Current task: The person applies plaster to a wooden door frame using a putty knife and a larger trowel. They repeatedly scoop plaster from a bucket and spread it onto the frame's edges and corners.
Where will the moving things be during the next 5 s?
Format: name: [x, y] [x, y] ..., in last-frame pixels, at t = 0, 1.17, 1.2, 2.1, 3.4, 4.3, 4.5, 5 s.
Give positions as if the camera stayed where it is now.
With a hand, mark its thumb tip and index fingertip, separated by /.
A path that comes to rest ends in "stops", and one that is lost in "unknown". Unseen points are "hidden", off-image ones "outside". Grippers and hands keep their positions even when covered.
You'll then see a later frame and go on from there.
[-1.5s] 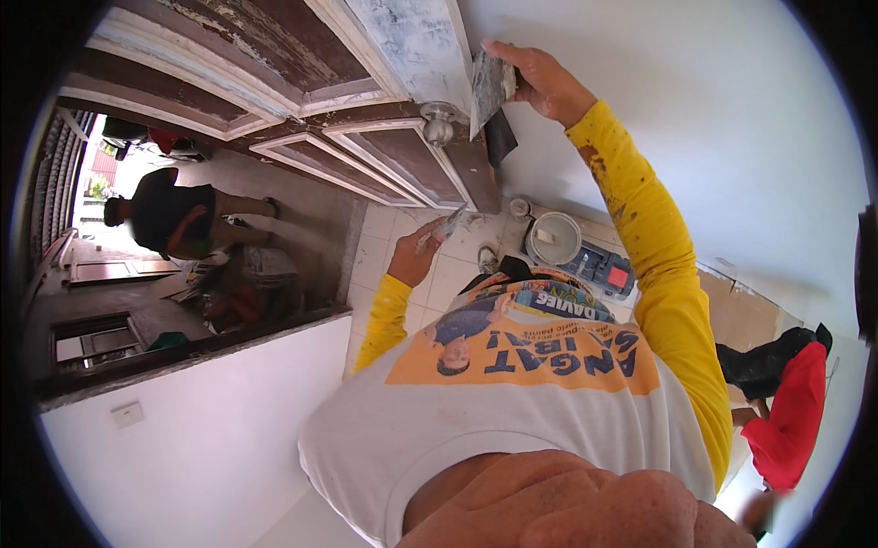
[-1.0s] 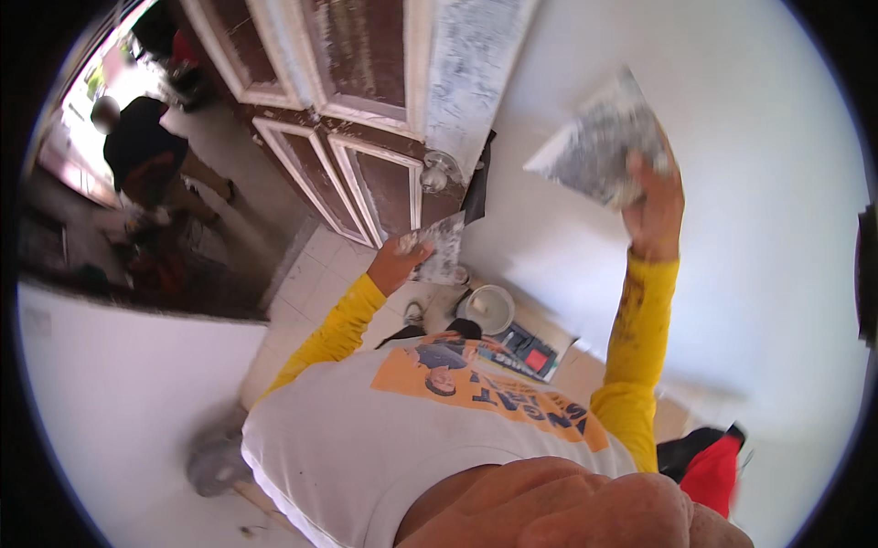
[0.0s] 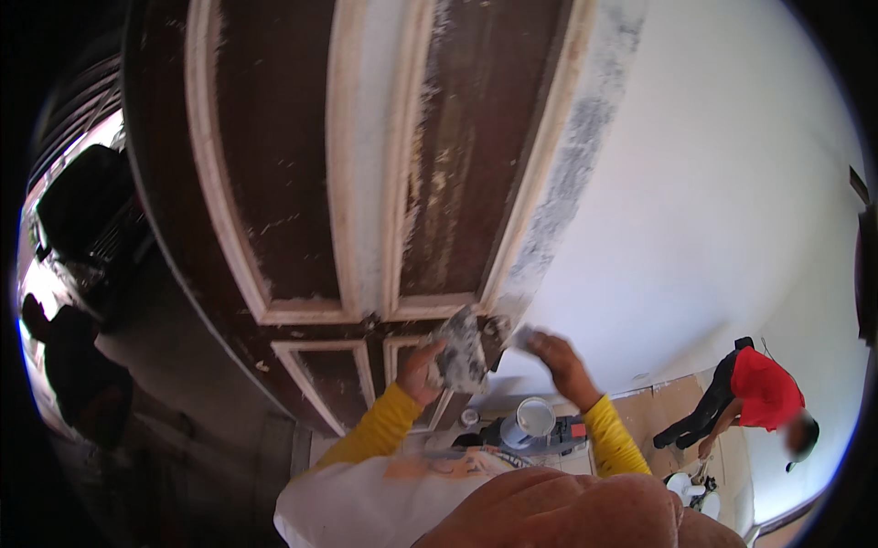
plaster-smeared steel scraper holding a putty blob: [461, 351] [541, 395] [539, 393] [522, 427] [515, 456] [521, 444] [527, 445] [526, 451]
plaster-smeared steel scraper blade: [523, 338] [613, 377] [609, 384] [536, 424] [549, 470] [546, 449] [547, 441] [536, 436]
left hand: [442, 341]/[459, 331] [543, 379]/[549, 380] [543, 377]/[548, 377] [520, 413]/[523, 418] [517, 434]/[509, 429] [528, 417]/[520, 417] [534, 416]/[526, 413] [536, 422]/[526, 415]
right hand: [552, 358]/[533, 340] [620, 385]/[618, 378] [612, 397]/[613, 385] [542, 435]/[538, 423] [554, 468]/[553, 466] [552, 449]/[550, 448] [552, 437]/[551, 437] [546, 433]/[543, 433]

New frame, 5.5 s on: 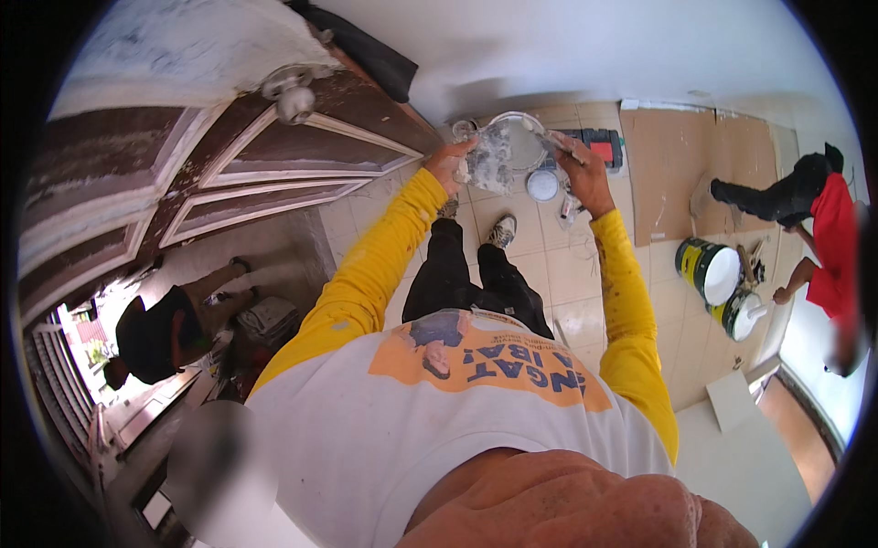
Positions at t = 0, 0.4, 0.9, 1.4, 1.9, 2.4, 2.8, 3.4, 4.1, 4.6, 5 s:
plaster-smeared steel scraper holding a putty blob: [488, 158] [456, 165] [251, 222] [151, 252] [140, 256] [189, 246] [208, 251] [195, 258] [162, 277] [165, 275] [178, 266]
plaster-smeared steel scraper blade: [554, 145] [520, 130] [454, 199] [166, 235] [218, 188] [209, 241] [445, 198] [180, 181] [50, 214] [53, 197] hidden
left hand: [476, 137]/[491, 138] [424, 141]/[451, 132] [222, 216]/[237, 195] [133, 257]/[137, 229] [115, 266]/[117, 239] [160, 228]/[173, 206] [176, 227]/[210, 209] [173, 246]/[189, 228] [147, 274]/[151, 259] [150, 273]/[155, 256] [160, 264]/[163, 248]
right hand: [560, 157]/[551, 136] [545, 177]/[500, 159] [480, 209]/[478, 182] [219, 255]/[162, 257] [242, 209]/[213, 192] [217, 266]/[214, 214] [468, 210]/[468, 191] [197, 212]/[198, 175] unknown

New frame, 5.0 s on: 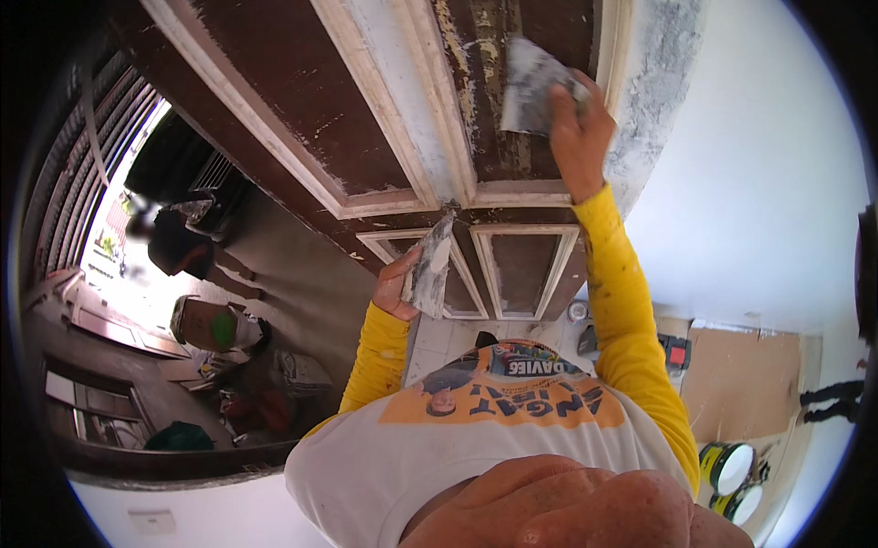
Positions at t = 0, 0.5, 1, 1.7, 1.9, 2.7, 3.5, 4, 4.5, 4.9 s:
plaster-smeared steel scraper holding a putty blob: [431, 267] [409, 199] [421, 205] [386, 126] [393, 128] [403, 155] [396, 166] [382, 133] [390, 188] [395, 192]
plaster-smeared steel scraper blade: [536, 89] [537, 215] [495, 182] [515, 10] outside outside outside [480, 129] hidden hidden
left hand: [410, 250]/[430, 242] [372, 198]/[393, 177] [411, 220]/[414, 201] [382, 177]/[374, 159] [368, 162]/[372, 140] [382, 175]/[382, 149] [363, 180]/[369, 150] [377, 169]/[372, 142] [394, 190]/[398, 165] [382, 211]/[387, 193]
right hand: [548, 98]/[556, 83] [581, 205]/[550, 198] [531, 182]/[516, 178] [561, 25]/[538, 12] unknown

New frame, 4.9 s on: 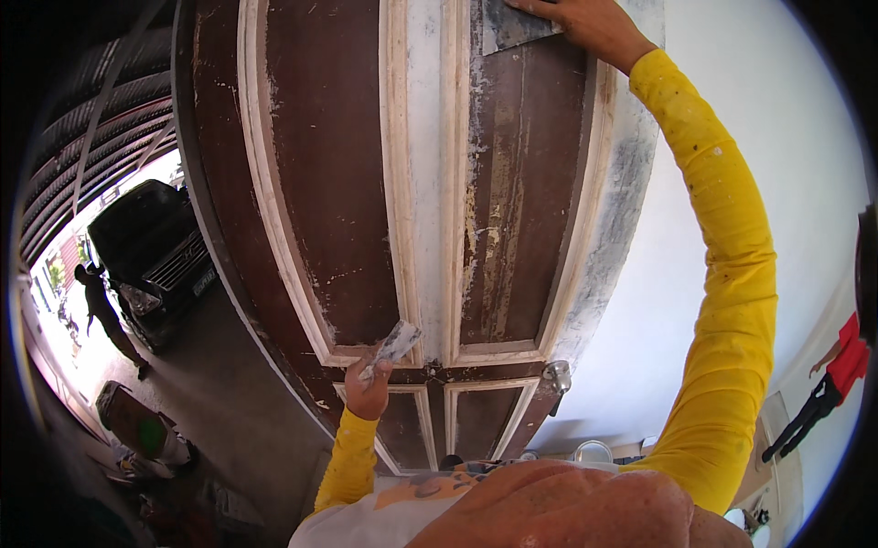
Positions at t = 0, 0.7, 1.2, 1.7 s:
plaster-smeared steel scraper blade: [514, 25] [511, 26] [548, 34] [510, 28]
left hand: [383, 362]/[384, 347] [375, 345]/[374, 319] [377, 347]/[379, 324] [382, 349]/[382, 326]
right hand: [557, 17]/outside [544, 18]/outside [579, 22]/outside [547, 9]/outside

